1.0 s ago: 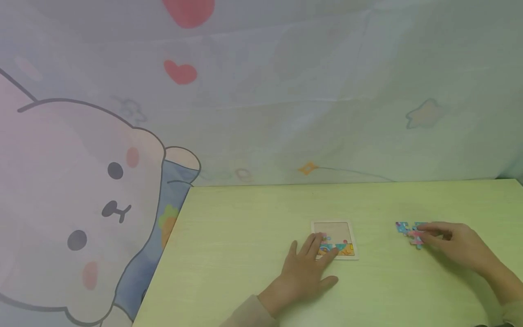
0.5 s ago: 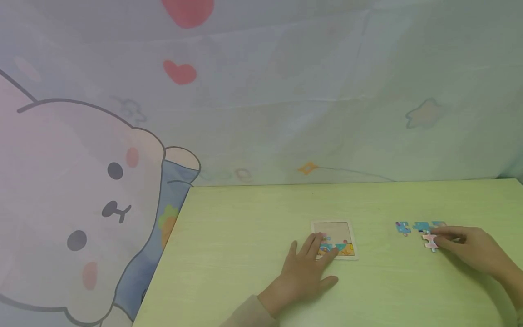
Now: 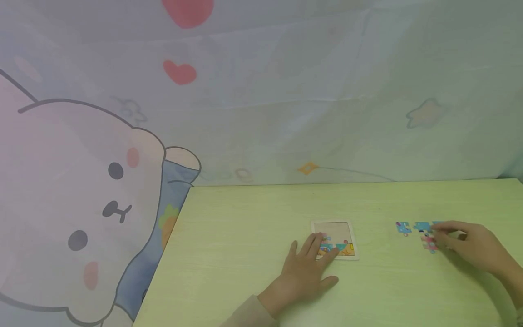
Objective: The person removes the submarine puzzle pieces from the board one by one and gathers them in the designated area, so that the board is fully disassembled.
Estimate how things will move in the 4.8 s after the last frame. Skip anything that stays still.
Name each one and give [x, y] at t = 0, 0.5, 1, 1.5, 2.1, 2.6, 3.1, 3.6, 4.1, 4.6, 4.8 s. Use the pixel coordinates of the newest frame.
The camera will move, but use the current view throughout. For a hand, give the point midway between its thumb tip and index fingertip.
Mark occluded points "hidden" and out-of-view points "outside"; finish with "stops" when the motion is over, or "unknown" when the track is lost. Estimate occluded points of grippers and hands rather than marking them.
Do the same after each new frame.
pink and blue edge puzzle piece: [324, 237] [324, 237] [324, 237] [324, 237] [322, 237] [322, 237] [323, 237] [333, 234] [369, 236] [399, 240] [406, 242]
right hand: [418, 227] [393, 229] [353, 226] [326, 228] [318, 233] [318, 232] [319, 231] [330, 228] [363, 229] [391, 232] [396, 233]

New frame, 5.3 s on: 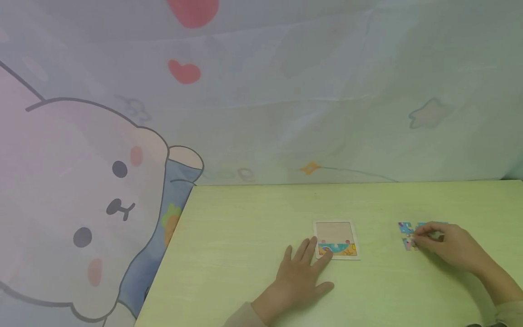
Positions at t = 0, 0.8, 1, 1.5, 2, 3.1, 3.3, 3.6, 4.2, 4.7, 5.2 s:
orange corner puzzle piece: [350, 249] [350, 249] [350, 249] [349, 248] [350, 248] [364, 241] [376, 242] [402, 247] [452, 261] [466, 263] [463, 259]
right hand: [401, 232] [361, 236] [354, 237] [342, 243] [343, 242] [357, 233] [370, 233] [394, 238] [438, 248] [455, 253] [441, 245]

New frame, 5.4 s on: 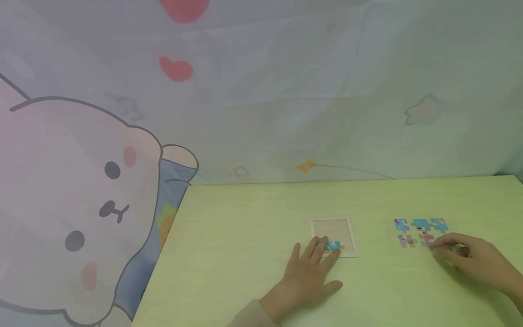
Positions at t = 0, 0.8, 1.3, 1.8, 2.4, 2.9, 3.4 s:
blue and orange edge puzzle piece: [333, 245] [333, 245] [333, 243] [333, 243] [333, 243] [337, 240] [363, 240]
right hand: [419, 242] [349, 233] [333, 236] [331, 239] [332, 237] [336, 232] [360, 233]

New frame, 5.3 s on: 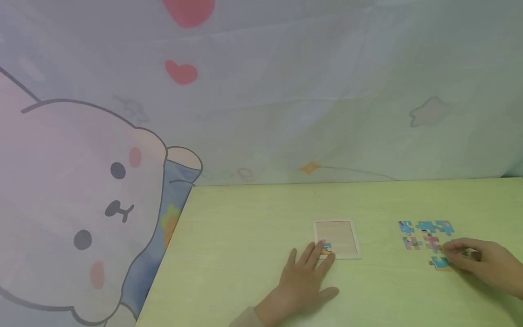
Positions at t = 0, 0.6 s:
right hand: [429, 246] [386, 241]

